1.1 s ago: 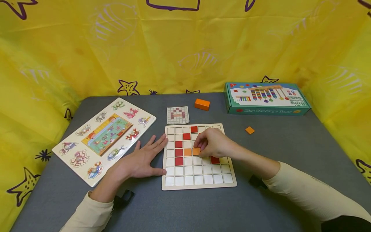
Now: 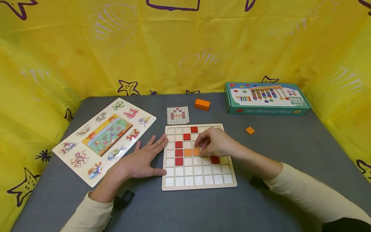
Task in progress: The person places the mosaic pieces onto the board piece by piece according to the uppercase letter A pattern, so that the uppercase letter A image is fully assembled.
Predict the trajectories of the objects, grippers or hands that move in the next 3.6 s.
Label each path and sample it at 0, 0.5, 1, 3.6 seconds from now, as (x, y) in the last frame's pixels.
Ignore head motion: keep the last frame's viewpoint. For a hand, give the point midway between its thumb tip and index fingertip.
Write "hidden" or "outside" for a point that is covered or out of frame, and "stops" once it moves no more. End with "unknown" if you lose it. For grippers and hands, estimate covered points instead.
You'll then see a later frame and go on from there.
right hand: (196, 153) (207, 143) (223, 136) (251, 131)

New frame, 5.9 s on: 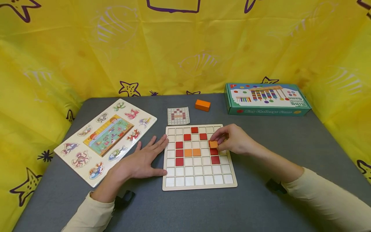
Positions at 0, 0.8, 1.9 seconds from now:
orange square mosaic tile: (213, 144) (207, 151) hidden
right hand: (213, 147) (207, 153) unknown

